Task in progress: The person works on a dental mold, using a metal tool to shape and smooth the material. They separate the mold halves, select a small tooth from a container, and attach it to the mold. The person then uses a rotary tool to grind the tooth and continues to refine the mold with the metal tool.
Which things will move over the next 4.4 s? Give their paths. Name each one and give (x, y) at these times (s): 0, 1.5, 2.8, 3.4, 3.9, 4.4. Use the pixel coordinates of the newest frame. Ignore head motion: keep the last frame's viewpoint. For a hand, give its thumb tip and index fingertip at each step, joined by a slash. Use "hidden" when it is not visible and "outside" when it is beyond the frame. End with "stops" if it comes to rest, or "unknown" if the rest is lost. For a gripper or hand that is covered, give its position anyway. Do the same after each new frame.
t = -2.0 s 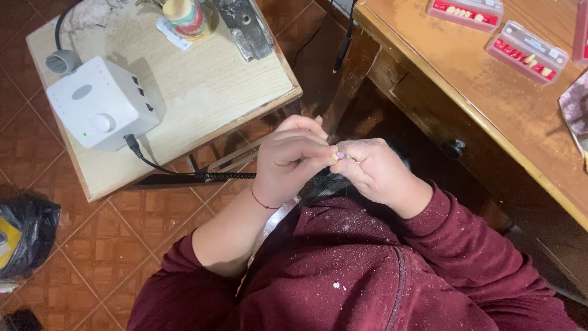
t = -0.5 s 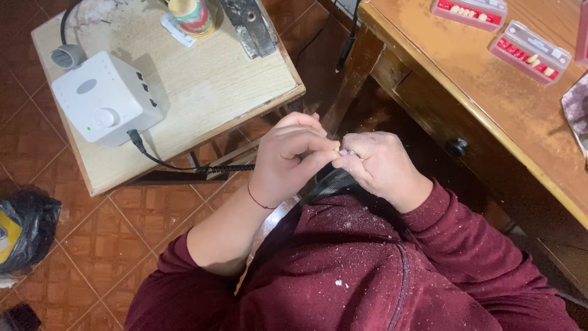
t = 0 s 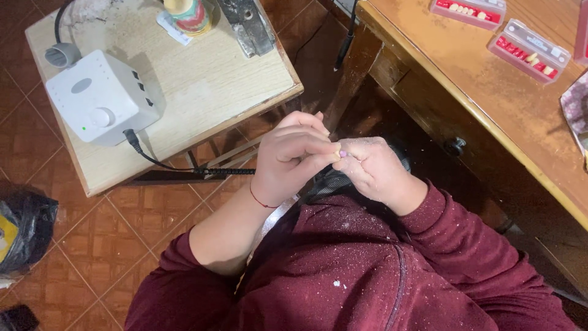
rotary grinding handpiece with pink bit: (354, 156) (373, 159) (376, 125) (364, 125) (210, 87) (185, 82)
left hand: (335, 156)/(336, 152) (338, 160)/(344, 147) (179, 111)/(179, 112) (272, 153)/(272, 154) (244, 119)/(242, 117) (215, 104)/(212, 103)
right hand: (333, 161)/(332, 159) (345, 153)/(343, 155) (349, 128)/(366, 118) (334, 123)/(354, 112) (312, 126)/(320, 79) (343, 166)/(347, 156)

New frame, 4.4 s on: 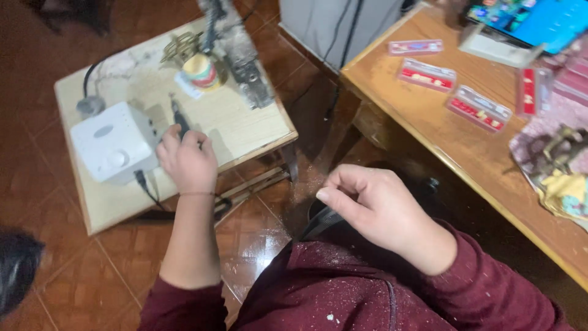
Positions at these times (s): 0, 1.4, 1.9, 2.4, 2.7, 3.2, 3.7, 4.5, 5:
yellow and teal dental mold on hinged articulator: hidden outside (559, 151) (559, 156) (560, 156) (560, 158) stops
left hand: (208, 141)/(206, 141) (549, 155)/outside (556, 157)/outside (564, 153)/outside (562, 154)/outside (560, 157)/outside stops
right hand: (324, 199)/(328, 189) outside outside outside outside outside outside outside outside

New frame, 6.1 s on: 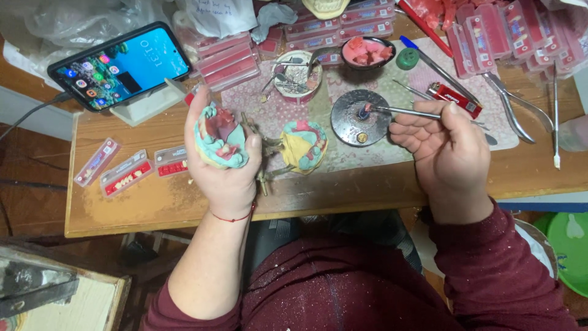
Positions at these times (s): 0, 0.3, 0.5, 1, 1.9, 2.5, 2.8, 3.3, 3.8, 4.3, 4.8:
yellow and teal dental mold on hinged articulator: (261, 143) (255, 145) (253, 146) (250, 145) (250, 146) (267, 154) (272, 154) (270, 152) (267, 146) stops
slim metal wax spatula: (424, 115) (408, 142) (369, 171) (339, 190) (335, 195) (412, 130) (416, 130) (435, 93) (422, 116) (410, 141) (413, 132)
left hand: (259, 137)/(206, 98) (250, 138)/(194, 103) (248, 138)/(193, 104) (244, 137)/(191, 101) (245, 139)/(193, 103) (272, 152)/(221, 108) (277, 153)/(227, 106) (266, 149)/(227, 98) (260, 133)/(233, 82) (261, 147)/(214, 84) (239, 157)/(221, 96)
right hand: (455, 105)/(422, 104) (439, 128)/(404, 135) (404, 166)/(370, 164) (353, 205)/(341, 189) (353, 211)/(338, 199) (444, 121)/(414, 122) (449, 120)/(419, 119) (449, 88)/(429, 87) (425, 139)/(422, 118) (427, 141)/(426, 140) (400, 155)/(404, 156)

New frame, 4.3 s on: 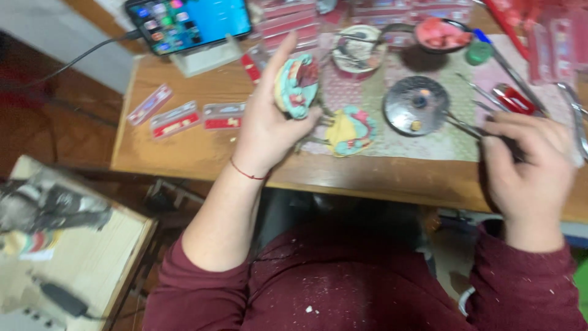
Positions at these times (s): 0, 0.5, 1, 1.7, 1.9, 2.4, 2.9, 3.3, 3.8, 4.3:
small artificial tooth: hidden hidden hidden hidden hidden hidden hidden (441, 145) (371, 146) (354, 145)
yellow and teal dental mold on hinged articulator: (322, 110) (324, 111) (344, 99) (337, 91) (338, 90) (327, 93) (328, 99) (327, 109) stops
left hand: (319, 112)/(289, 35) (295, 117)/(296, 47) (323, 107)/(336, 37) (321, 103)/(334, 35) (315, 104)/(329, 34) (320, 90)/(310, 34) (317, 84)/(302, 47) (317, 92)/(300, 50) (318, 92)/(305, 54) (316, 98)/(307, 54)
right hand: (493, 138)/(493, 136) (460, 148)/(463, 149) (271, 179)/(264, 171) (249, 141)/(254, 140) (252, 154)/(257, 148) (447, 141)/(445, 132) (456, 147)/(457, 137) (445, 148)/(450, 137) (375, 149)/(376, 139) (355, 152)/(354, 142)

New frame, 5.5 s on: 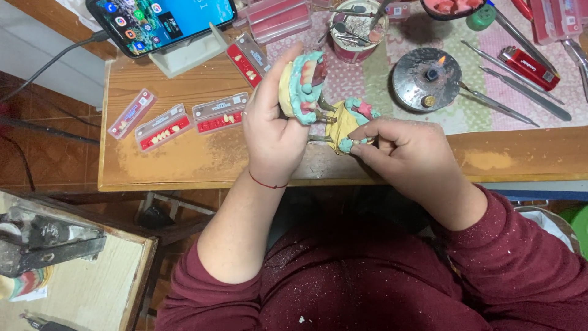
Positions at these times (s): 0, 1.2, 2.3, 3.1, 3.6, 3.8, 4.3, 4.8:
yellow and teal dental mold on hinged articulator: (325, 109) (323, 108) (324, 107) (323, 108) (323, 108) (322, 107) (329, 117) (364, 144)
left hand: (307, 98)/(295, 53) (311, 95)/(294, 54) (309, 94)/(292, 55) (306, 95)/(289, 57) (306, 94)/(288, 56) (305, 92)/(285, 54) (318, 87)/(317, 48) (344, 110)/(345, 98)
right hand: (356, 150)/(355, 140) (355, 152)/(354, 137) (353, 147)/(354, 143) (352, 151)/(353, 139) (353, 148)/(354, 142) (356, 154)/(358, 126) (359, 188)/(377, 100) (370, 196)/(379, 85)

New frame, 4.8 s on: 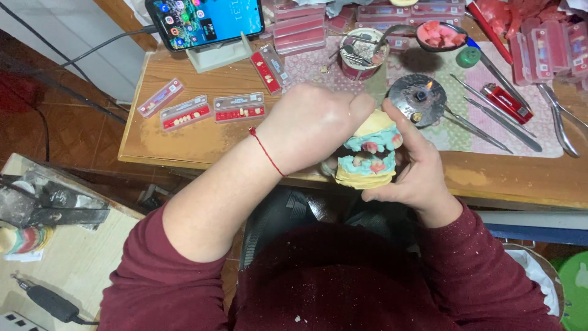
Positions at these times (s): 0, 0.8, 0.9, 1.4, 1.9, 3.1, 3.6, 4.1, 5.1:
yellow and teal dental mold on hinged articulator: (367, 151) (376, 161) (377, 162) (378, 159) (391, 153) (373, 104) stops
slim metal wax spatula: (478, 131) (478, 131) (478, 131) (478, 131) (478, 131) (531, 98) (530, 86) (513, 62) (492, 98)
left hand: (354, 118)/(356, 108) (365, 129)/(364, 124) (368, 131)/(373, 118) (380, 124)/(389, 111) (365, 132)/(397, 105) (366, 146)/(340, 95) (369, 147)/(346, 97) (370, 149)/(349, 99) (370, 148)/(351, 97)
right hand: (368, 198)/(387, 104) (372, 205)/(389, 119) (369, 203)/(391, 120) (354, 197)/(391, 127) (382, 192)/(404, 115) (494, 122)/(494, 106) (517, 77)/(500, 75) (528, 50)/(492, 53) (515, 85)/(480, 91)

